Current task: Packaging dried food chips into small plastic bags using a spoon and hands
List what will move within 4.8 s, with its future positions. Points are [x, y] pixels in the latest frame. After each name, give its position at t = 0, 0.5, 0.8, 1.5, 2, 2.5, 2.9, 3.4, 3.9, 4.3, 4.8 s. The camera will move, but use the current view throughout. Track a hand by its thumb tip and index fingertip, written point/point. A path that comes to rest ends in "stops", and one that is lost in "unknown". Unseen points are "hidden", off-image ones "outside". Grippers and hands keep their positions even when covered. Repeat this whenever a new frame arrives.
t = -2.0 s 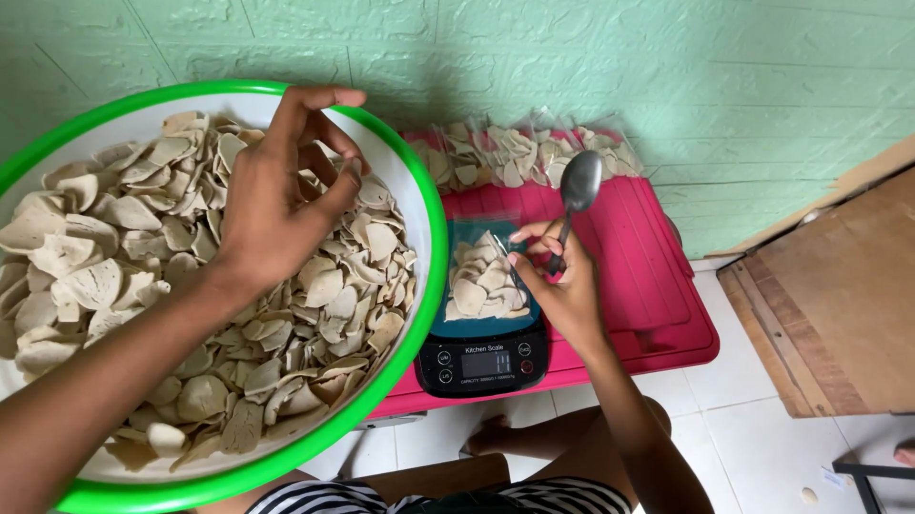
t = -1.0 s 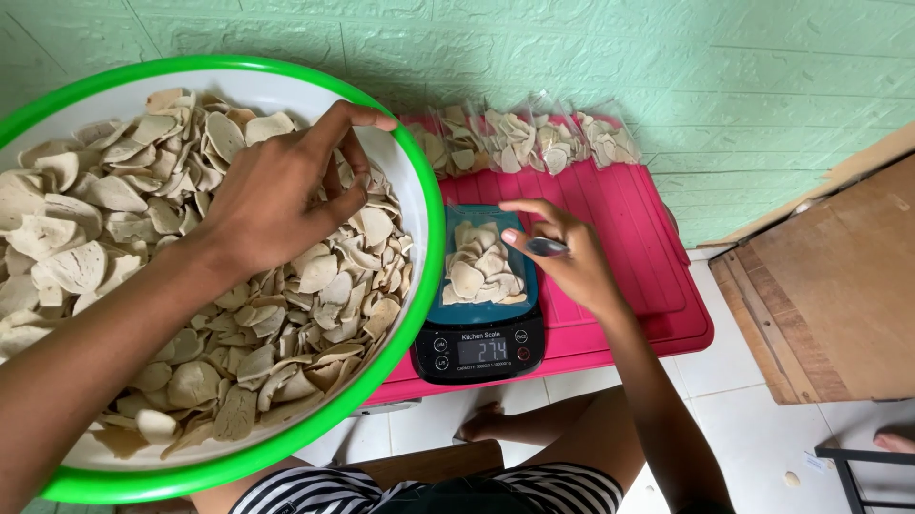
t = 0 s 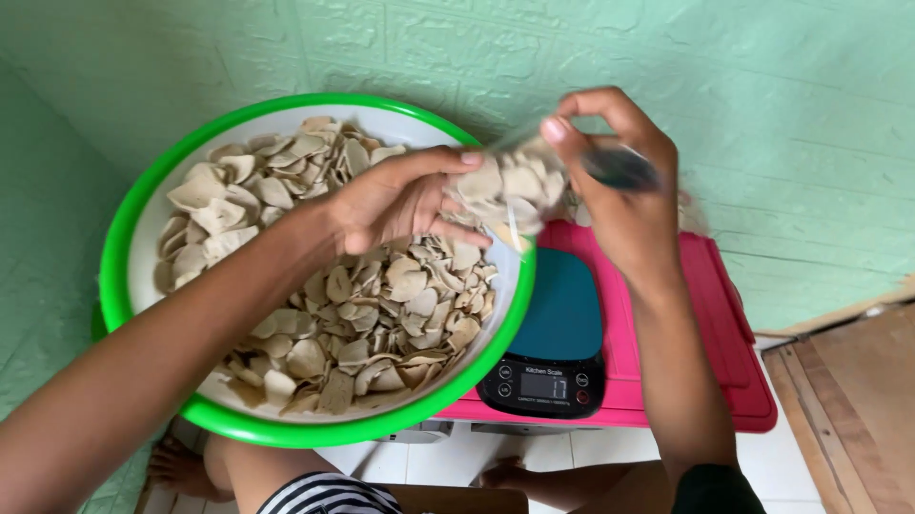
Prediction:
metal spoon: [615, 163] [482, 242] [437, 224] [426, 249] [457, 215] [497, 80] [493, 47] [550, 39] [687, 30] [777, 140] [698, 198]
small clear bag of chips: [512, 183] [360, 39] [352, 32] [373, 58] [380, 122] [412, 137] [416, 109] [444, 118] [509, 106] [638, 256] [586, 290]
left hand: [475, 167]/[508, 174] [351, 46]/[355, 36] [337, 19]/[356, 29] [329, 42]/[355, 52] [346, 81]/[379, 100] [369, 82]/[409, 115] [342, 60]/[419, 84] [390, 89]/[449, 91] [442, 134]/[460, 114] [484, 201]/[503, 189] [487, 244]/[498, 234]
right hand: [548, 127]/[554, 134] [504, 241]/[472, 200] [476, 213]/[438, 218] [437, 241]/[421, 250] [480, 205]/[451, 208] [546, 80]/[516, 61] [441, 146]/[503, 110] [466, 135]/[533, 88] [582, 79]/[631, 68] [682, 212]/[718, 215] [630, 260]/[660, 252]

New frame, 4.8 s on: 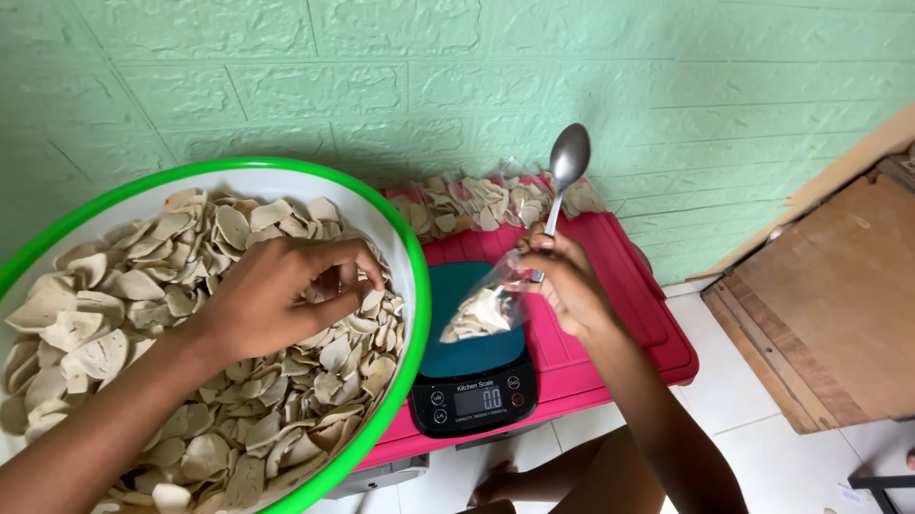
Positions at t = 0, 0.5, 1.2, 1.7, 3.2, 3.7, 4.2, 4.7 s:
metal spoon: [558, 194] [497, 244] [538, 193] [513, 209] [338, 92] [309, 271] [295, 302] [270, 304]
small clear bag of chips: [486, 304] [467, 302] [465, 308] [465, 308] [278, 164] [189, 161] [196, 166] [195, 167]
left hand: [355, 296]/[366, 283] [320, 246]/[330, 232] [331, 262]/[330, 194] [329, 259]/[331, 195] [193, 151]/[247, 159] [106, 149]/[180, 152] [97, 136]/[191, 154] [102, 136]/[183, 155]
right hand: [516, 266]/[540, 252] [502, 265]/[533, 273] [541, 211]/[539, 233] [518, 227]/[509, 251] [361, 96]/[374, 139] [316, 258]/[318, 262] [301, 285]/[315, 290] [283, 287]/[293, 291]

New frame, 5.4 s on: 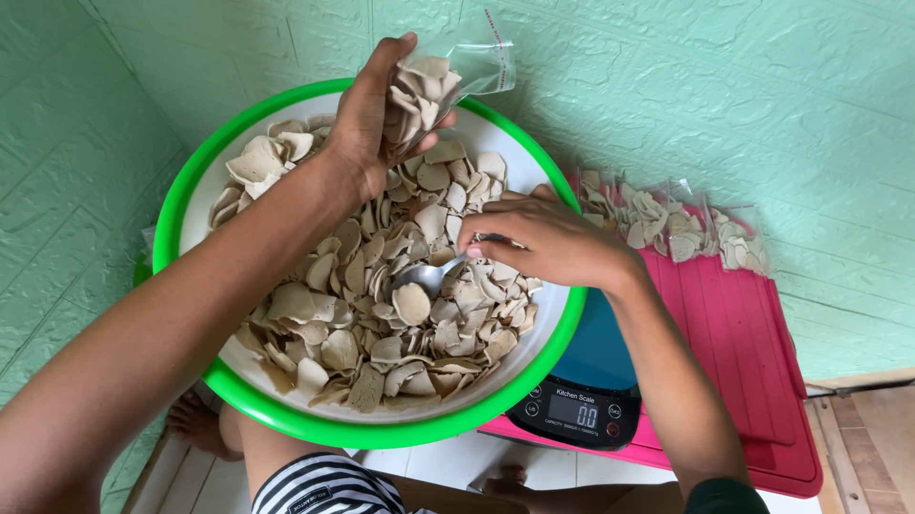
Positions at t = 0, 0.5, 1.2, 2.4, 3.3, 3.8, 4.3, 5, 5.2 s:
metal spoon: [452, 264] [455, 286] [456, 263] [587, 196] [563, 82] [674, 56] [780, 233] [729, 300] [756, 311]
small clear bag of chips: [435, 91] [435, 92] [433, 91] [459, 138] [488, 141] [541, 122] [660, 279] [622, 323] [622, 323]
left hand: [413, 43]/[440, 76] [413, 45]/[438, 74] [412, 43]/[441, 73] [454, 96]/[461, 134] [470, 84]/[412, 123] [533, 161]/[527, 99] [560, 216]/[574, 159] [537, 208]/[564, 193] [528, 209]/[558, 194]
right hand: [476, 248]/[469, 258] [481, 263]/[486, 276] [480, 243]/[489, 258] [624, 191]/[624, 206] [491, 192]/[532, 147] [590, 121]/[635, 131] [714, 279]/[730, 274] [697, 322]/[717, 342] [714, 324]/[756, 360]

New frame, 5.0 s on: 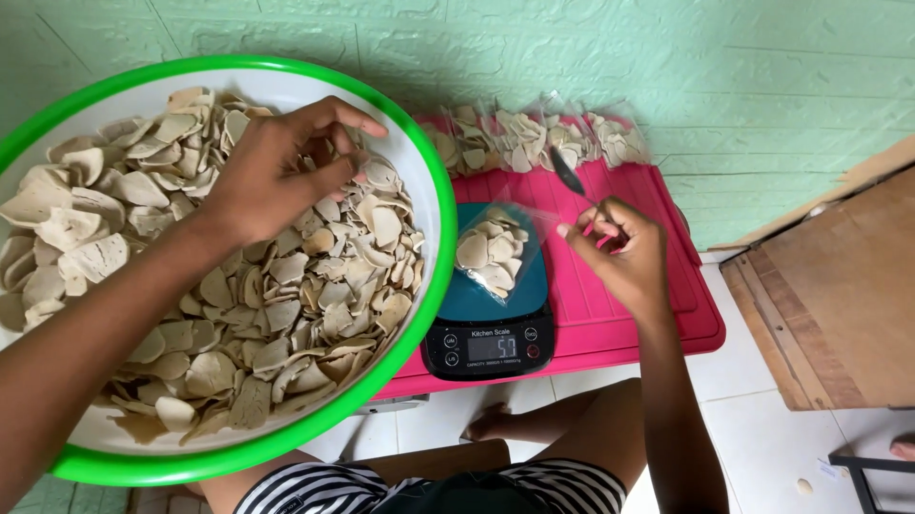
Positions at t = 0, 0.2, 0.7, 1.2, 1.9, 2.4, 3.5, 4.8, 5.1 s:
metal spoon: [586, 197] [609, 201] [582, 202] [530, 202] [421, 160] [416, 76] [382, 106] [362, 80] [380, 74]
small clear bag of chips: [496, 250] [496, 250] [496, 250] [490, 256] [388, 165] [339, 139] [338, 119] [328, 78] [341, 88]
left hand: [354, 159]/[378, 135] [347, 163]/[375, 137] [349, 164]/[377, 144] [355, 164]/[379, 148] [390, 228]/[417, 180] [335, 206]/[347, 150] [311, 142]/[339, 107] [300, 144]/[324, 84] [304, 149]/[337, 97]
right hand: [565, 228]/[585, 241] [579, 224]/[619, 247] [563, 225]/[606, 245] [510, 231]/[509, 228] [418, 166]/[444, 174] [478, 60]/[466, 80] [432, 65]/[418, 85] [394, 32]/[388, 46] [408, 14]/[417, 27]

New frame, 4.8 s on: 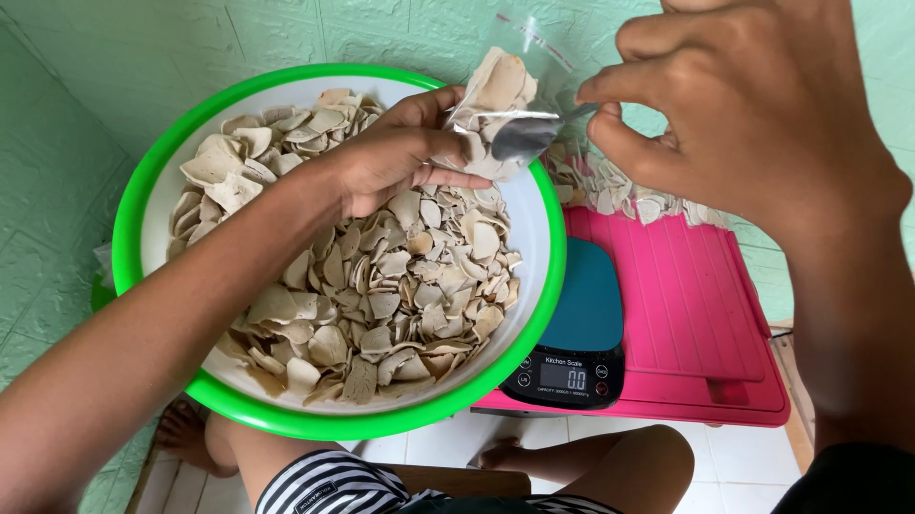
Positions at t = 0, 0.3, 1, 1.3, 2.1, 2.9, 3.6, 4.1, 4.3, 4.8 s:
metal spoon: [563, 120] [577, 117] [560, 133] [570, 119] [552, 142] [552, 138] [554, 136] [577, 116] [581, 104] [556, 126]
left hand: [473, 162]/[499, 113] [476, 167]/[504, 125] [468, 171]/[490, 125] [467, 154]/[481, 116] [475, 107]/[493, 115] [476, 109]/[491, 123] [476, 106]/[484, 119] [479, 104]/[485, 110] [471, 98]/[480, 108] [466, 95]/[487, 103]
right hand: [613, 87]/[594, 95] [627, 74]/[622, 84] [621, 95]/[588, 114] [639, 81]/[597, 101] [617, 119]/[588, 131] [600, 126]/[576, 127] [596, 121]/[566, 117] [627, 99]/[603, 95] [640, 86]/[617, 81] [604, 102]/[572, 112]

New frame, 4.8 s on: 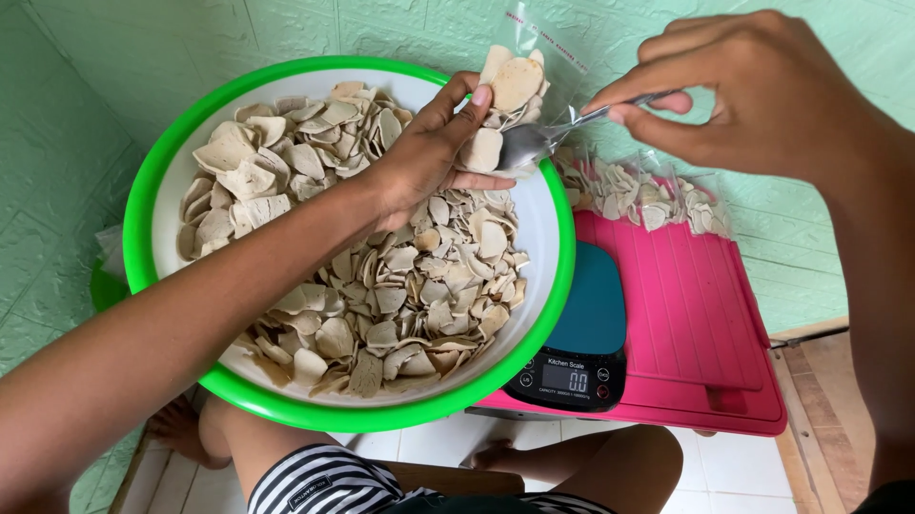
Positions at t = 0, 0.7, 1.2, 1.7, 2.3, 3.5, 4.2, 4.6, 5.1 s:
metal spoon: [575, 124] [602, 85] [569, 128] [579, 121] [569, 143] [600, 116] [628, 97] [635, 51] [699, 67]
small clear bag of chips: [515, 100] [515, 98] [518, 106] [509, 100] [518, 114] [526, 110] [515, 126] [497, 94] [577, 148]
left hand: [487, 89]/[505, 99] [482, 91]/[493, 101] [492, 91]/[501, 113] [482, 86]/[492, 104] [487, 104]/[497, 106] [522, 152]/[523, 86] [511, 166]/[495, 91] [497, 120]/[505, 87] [567, 168]/[575, 105]
right hand: [624, 102]/[591, 111] [665, 53]/[637, 51] [626, 92]/[606, 106] [629, 92]/[601, 110] [625, 123]/[597, 130] [644, 102]/[622, 102] [682, 70]/[656, 79] [706, 23]/[677, 51] [598, 146]/[662, 119]

